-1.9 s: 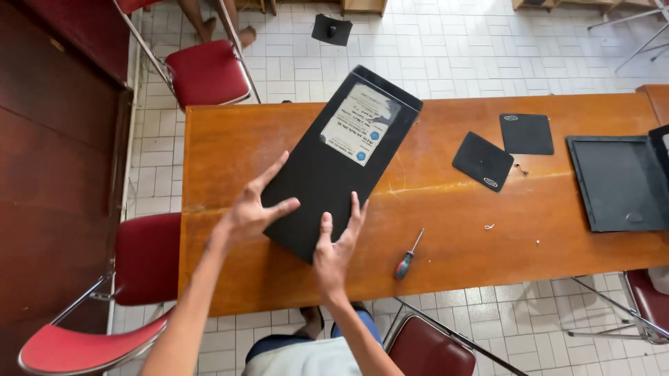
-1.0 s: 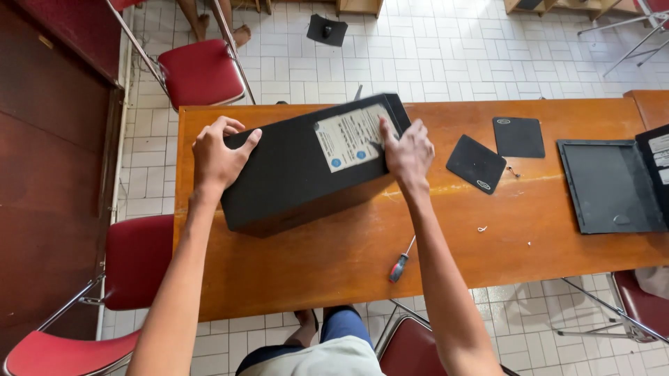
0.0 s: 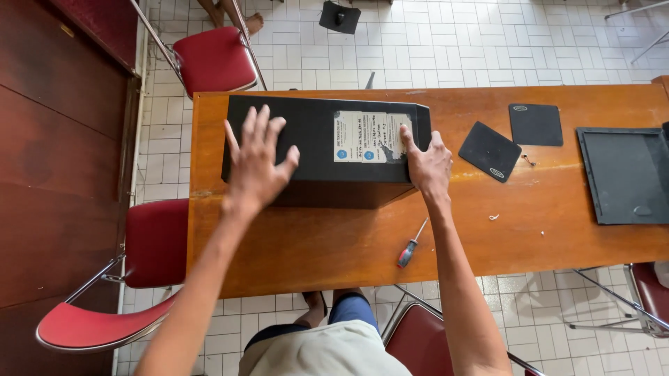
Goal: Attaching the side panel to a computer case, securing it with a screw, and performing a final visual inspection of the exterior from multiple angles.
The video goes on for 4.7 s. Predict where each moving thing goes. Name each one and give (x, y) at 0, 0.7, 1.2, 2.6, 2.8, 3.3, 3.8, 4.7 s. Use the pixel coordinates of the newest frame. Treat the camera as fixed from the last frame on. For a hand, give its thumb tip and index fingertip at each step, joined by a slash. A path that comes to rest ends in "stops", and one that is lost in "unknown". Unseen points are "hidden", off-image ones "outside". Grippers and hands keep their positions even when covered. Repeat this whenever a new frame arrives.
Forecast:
left hand: (291, 149)/(282, 126) outside (334, 288)/(342, 230) (323, 149)/(312, 116) (331, 143)/(324, 112) (333, 145)/(337, 118) (338, 142)/(337, 117) (334, 121)/(330, 120)
right hand: (402, 128)/(422, 145) (404, 129)/(423, 134) (406, 129)/(422, 136) (417, 126)/(416, 133) (417, 126)/(416, 133) (416, 126)/(416, 132) (420, 126)/(416, 135) (414, 127)/(416, 133)

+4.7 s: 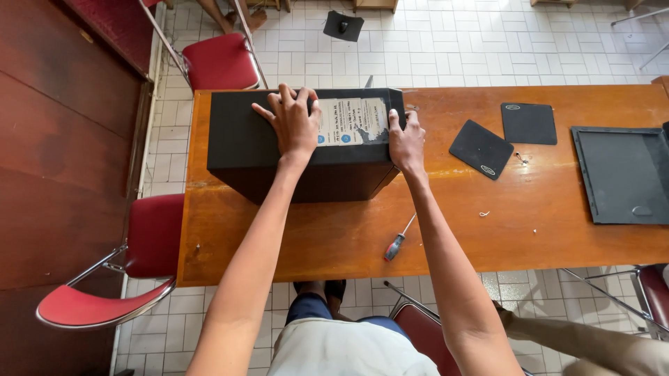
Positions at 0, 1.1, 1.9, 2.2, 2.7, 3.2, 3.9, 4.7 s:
left hand: (315, 103)/(311, 102) (314, 102)/(313, 102) (308, 105)/(307, 102) (308, 106)/(310, 103) (311, 95)/(304, 102) (308, 107)/(299, 93) (274, 104)/(268, 83) (289, 51)/(264, 47)
right hand: (391, 108)/(395, 117) (392, 107)/(395, 115) (391, 108)/(395, 117) (392, 108)/(396, 117) (395, 107)/(396, 118) (393, 105)/(410, 86) (385, 164)/(402, 137) (304, 228)/(346, 211)

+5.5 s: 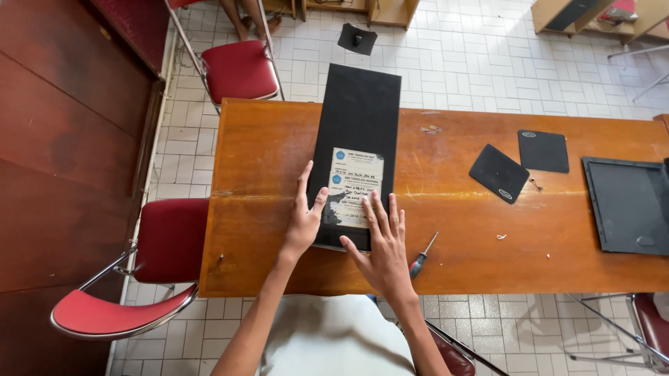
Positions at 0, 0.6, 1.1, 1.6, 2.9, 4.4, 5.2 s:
left hand: (324, 187)/(311, 160) (323, 187)/(323, 158) (337, 167)/(336, 146) (337, 166)/(335, 149) (334, 152)/(336, 148) stops
right hand: (341, 238)/(363, 198) (343, 236)/(362, 199) (345, 232)/(364, 201) (348, 231)/(365, 203) (351, 230)/(365, 204) stops

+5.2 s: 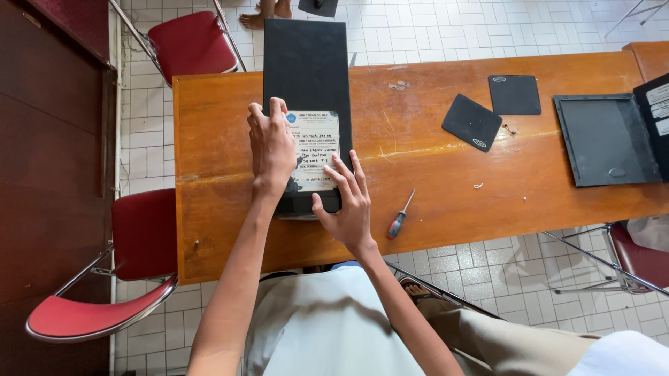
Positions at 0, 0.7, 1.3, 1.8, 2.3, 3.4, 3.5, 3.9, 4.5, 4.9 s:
left hand: (281, 118)/(285, 114) (282, 118)/(285, 112) (284, 120)/(284, 109) (283, 120)/(286, 113) (284, 123)/(281, 120) (281, 130)/(281, 112) (278, 125)/(279, 115) (269, 116)/(270, 114) (270, 110)/(273, 110) (274, 114)/(266, 109)
right hand: (314, 195)/(323, 168) (313, 194)/(323, 168) (313, 195)/(323, 168) (314, 196)/(324, 167) (319, 201)/(325, 173) (326, 216)/(331, 187) (327, 216)/(329, 188) (326, 214)/(331, 188) (330, 216)/(332, 189) (332, 215)/(334, 188)

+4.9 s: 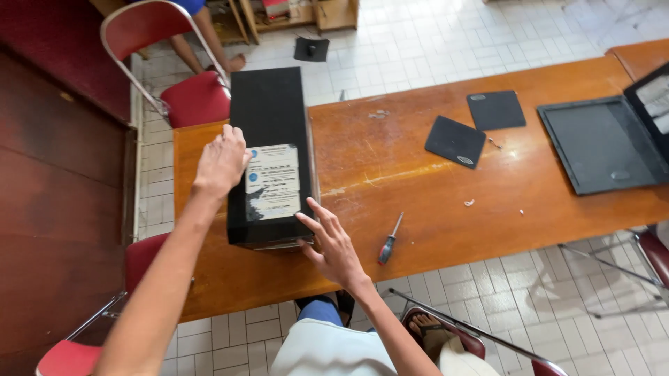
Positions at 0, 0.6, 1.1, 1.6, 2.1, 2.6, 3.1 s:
left hand: (244, 151)/(236, 148) (232, 177)/(231, 192) (225, 178)/(234, 158) (228, 183)/(221, 166) (232, 182)/(232, 184) (247, 183)/(235, 196) (236, 183)/(231, 198)

